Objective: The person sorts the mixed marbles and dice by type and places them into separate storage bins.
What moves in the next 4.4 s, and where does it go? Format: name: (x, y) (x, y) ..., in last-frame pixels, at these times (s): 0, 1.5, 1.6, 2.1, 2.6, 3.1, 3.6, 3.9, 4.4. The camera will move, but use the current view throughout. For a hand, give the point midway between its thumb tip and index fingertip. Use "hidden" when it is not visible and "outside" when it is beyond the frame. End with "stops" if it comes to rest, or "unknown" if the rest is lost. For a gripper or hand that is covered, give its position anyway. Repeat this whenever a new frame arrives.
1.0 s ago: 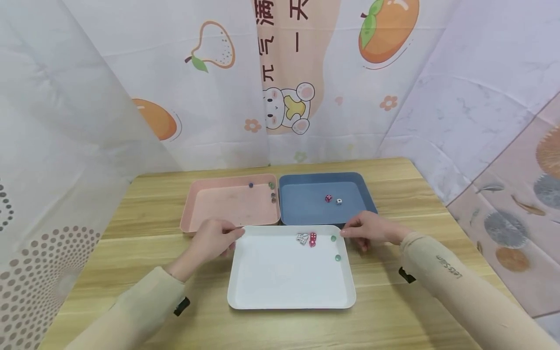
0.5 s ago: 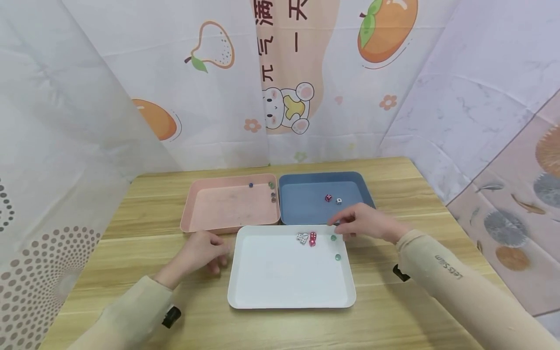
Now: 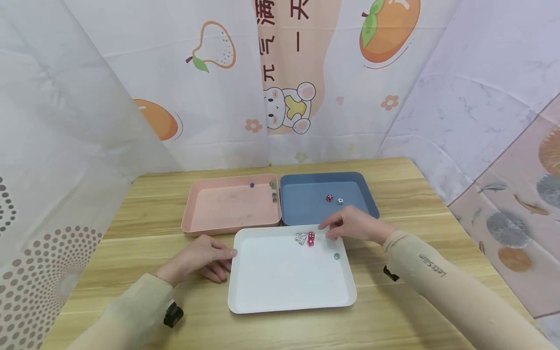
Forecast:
red die: (311, 243) (312, 246) (312, 246) (312, 245) (313, 232) (319, 209) (318, 199) stops
right hand: (323, 236) (310, 249) (310, 250) (311, 250) (312, 236) (317, 213) (317, 202) (314, 199) (312, 200)

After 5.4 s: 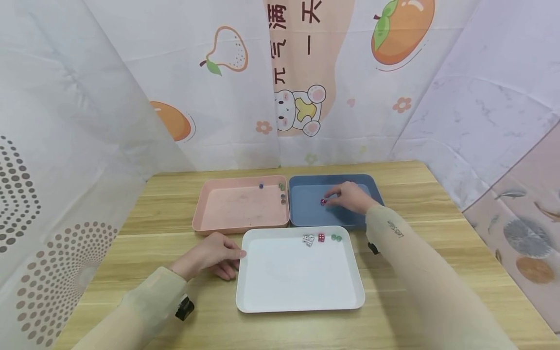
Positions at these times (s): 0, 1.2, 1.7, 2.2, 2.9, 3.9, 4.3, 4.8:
red die: (321, 237) (321, 237) (321, 237) (322, 239) (325, 240) (323, 235) (326, 223) (329, 214)
right hand: (324, 201) (324, 231) (324, 238) (323, 241) (322, 243) (323, 239) (326, 226) (328, 217)

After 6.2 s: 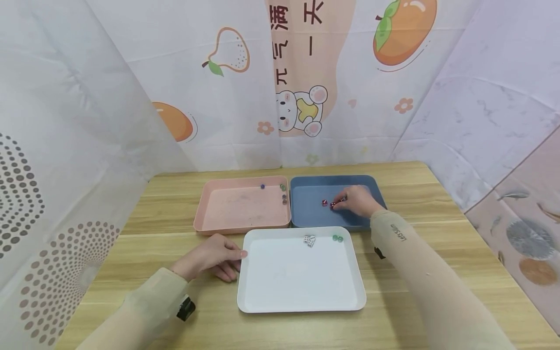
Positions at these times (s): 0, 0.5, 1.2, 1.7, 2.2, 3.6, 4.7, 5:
right hand: (332, 208) (331, 208) (328, 208) (320, 216) (317, 231) (312, 244) stops

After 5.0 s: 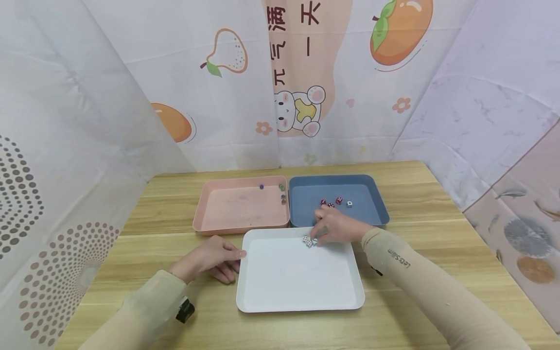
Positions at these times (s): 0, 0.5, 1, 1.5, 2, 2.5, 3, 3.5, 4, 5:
white die: (314, 241) (313, 238) (312, 225) (317, 213) (320, 205) (321, 207) (322, 208) (321, 207) (322, 208) hidden
right hand: (312, 246) (311, 241) (311, 228) (315, 215) (319, 208) (320, 210) (321, 211) (320, 210) (318, 212) (314, 233)

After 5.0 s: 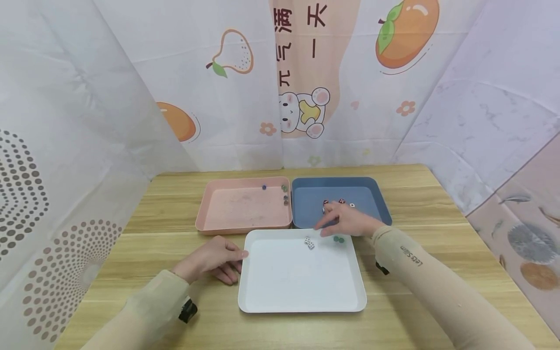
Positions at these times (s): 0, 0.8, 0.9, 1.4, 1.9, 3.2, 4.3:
white die: (311, 246) (311, 246) (311, 246) (311, 246) (311, 246) (317, 230) (339, 211)
right hand: (317, 235) (312, 246) (312, 247) (312, 248) (310, 250) (316, 233) (339, 215)

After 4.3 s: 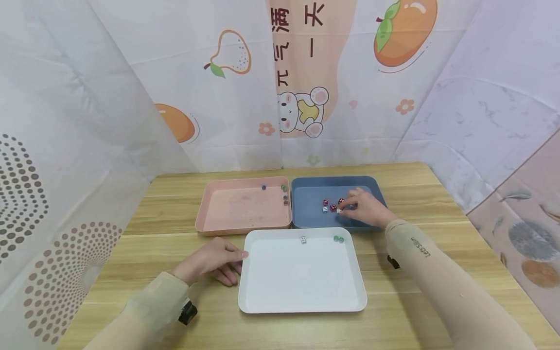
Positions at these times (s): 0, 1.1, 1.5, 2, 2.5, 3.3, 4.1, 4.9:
right hand: (339, 215) (342, 213) (341, 213) (342, 213) (338, 209) (316, 226) (306, 239) (302, 245)

